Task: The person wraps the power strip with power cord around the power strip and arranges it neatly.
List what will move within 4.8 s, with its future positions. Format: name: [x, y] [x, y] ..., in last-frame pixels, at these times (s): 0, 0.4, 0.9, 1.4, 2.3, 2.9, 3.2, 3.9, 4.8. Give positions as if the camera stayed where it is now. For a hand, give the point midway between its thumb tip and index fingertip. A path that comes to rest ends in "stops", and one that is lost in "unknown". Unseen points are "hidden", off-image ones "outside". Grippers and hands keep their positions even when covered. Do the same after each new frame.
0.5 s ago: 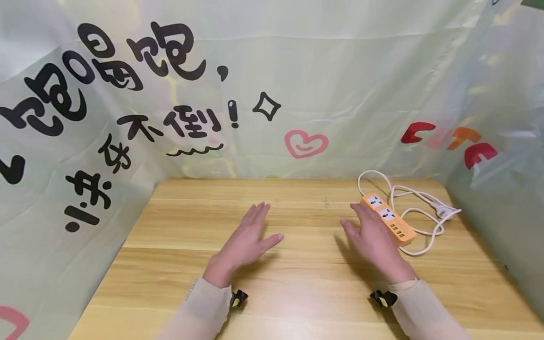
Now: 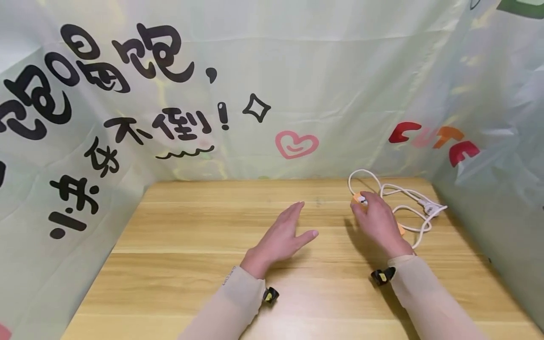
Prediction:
orange power strip with white cord: [379, 216] [379, 216] [374, 216] [359, 221] [322, 238] [305, 244] [300, 239] [315, 218] [315, 214]
left hand: [315, 217] [330, 220] unknown
right hand: [363, 197] [369, 196] [370, 211] [357, 211] [316, 229] [296, 238] [294, 239] [311, 218] [313, 211]

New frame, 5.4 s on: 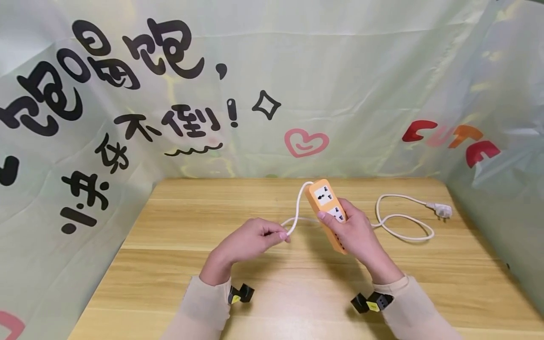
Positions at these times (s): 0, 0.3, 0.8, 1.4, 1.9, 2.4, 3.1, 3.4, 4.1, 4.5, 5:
orange power strip with white cord: [333, 214] [332, 216] [316, 247] [303, 266] [313, 229] [314, 223] [314, 224] [316, 228] [321, 228] [310, 249] [303, 270]
left hand: [291, 239] [288, 241] [276, 247] [290, 228] [296, 234] [285, 233] [273, 240] [272, 237] [266, 246] [266, 239] [271, 238]
right hand: [327, 207] [325, 210] [307, 249] [297, 273] [309, 227] [309, 222] [309, 230] [314, 233] [319, 229] [307, 250] [298, 273]

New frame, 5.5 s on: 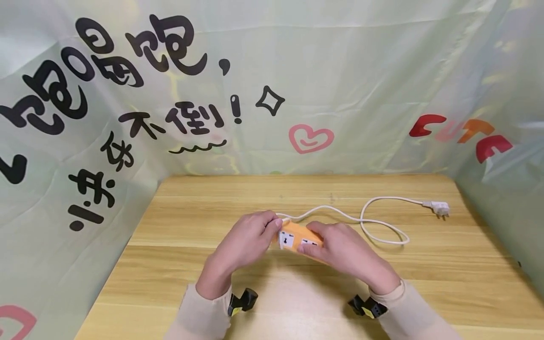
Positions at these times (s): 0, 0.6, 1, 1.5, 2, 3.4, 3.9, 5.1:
orange power strip with white cord: [304, 242] [311, 219] [315, 212] [321, 209] [323, 212] [331, 207] [331, 211] [318, 260]
left hand: [284, 228] [292, 226] [295, 226] [293, 224] [297, 233] [281, 232] [280, 242] [281, 242]
right hand: [307, 245] [314, 222] [319, 218] [325, 211] [326, 211] [332, 207] [331, 210] [319, 265]

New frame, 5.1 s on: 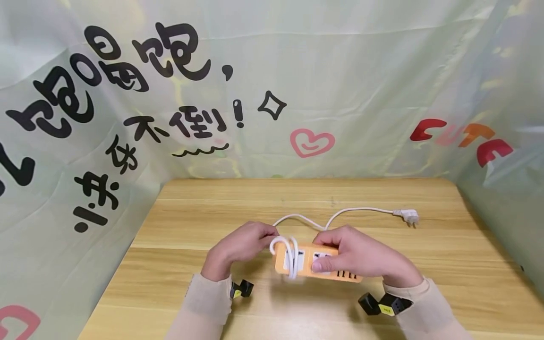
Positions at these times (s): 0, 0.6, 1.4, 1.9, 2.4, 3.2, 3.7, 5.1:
orange power strip with white cord: [319, 263] [310, 272] [311, 232] [311, 216] [312, 214] [322, 204] [327, 201] [321, 212]
left hand: [282, 245] [286, 236] [291, 229] [300, 227] [297, 233] [296, 233] [286, 225] [284, 240]
right hand: [319, 267] [313, 278] [314, 233] [319, 221] [319, 218] [330, 207] [335, 201] [326, 210]

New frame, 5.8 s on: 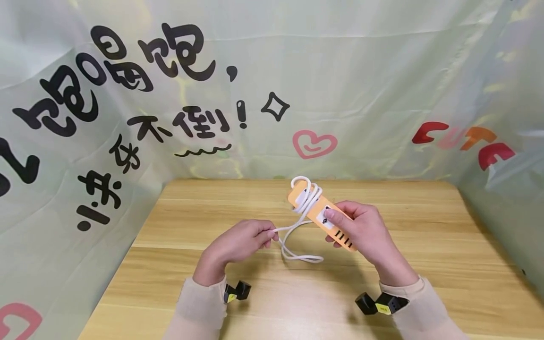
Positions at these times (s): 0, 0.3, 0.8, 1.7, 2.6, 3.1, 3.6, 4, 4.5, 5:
orange power strip with white cord: [325, 215] [318, 230] [316, 242] [305, 259] [306, 220] [308, 217] [310, 216] [318, 210] [321, 208] [324, 207]
left hand: [279, 239] [279, 239] [275, 235] [288, 242] [292, 225] [297, 235] [296, 234] [300, 233] [292, 233] [296, 235]
right hand: [328, 215] [322, 229] [320, 244] [313, 263] [313, 228] [315, 222] [319, 219] [328, 212] [330, 209] [334, 207]

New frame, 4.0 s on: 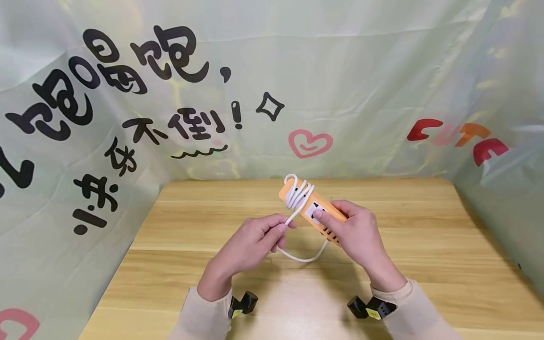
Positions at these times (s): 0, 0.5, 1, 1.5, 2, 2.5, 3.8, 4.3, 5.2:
orange power strip with white cord: [314, 209] [316, 207] [319, 206] [325, 201] [332, 198] [336, 196] [328, 214] [319, 245] [310, 251]
left hand: [296, 232] [287, 232] [292, 235] [282, 232] [286, 241] [288, 235] [280, 239] [281, 240] [291, 234]
right hand: [323, 210] [325, 208] [329, 206] [334, 201] [341, 196] [345, 195] [335, 214] [325, 245] [315, 250]

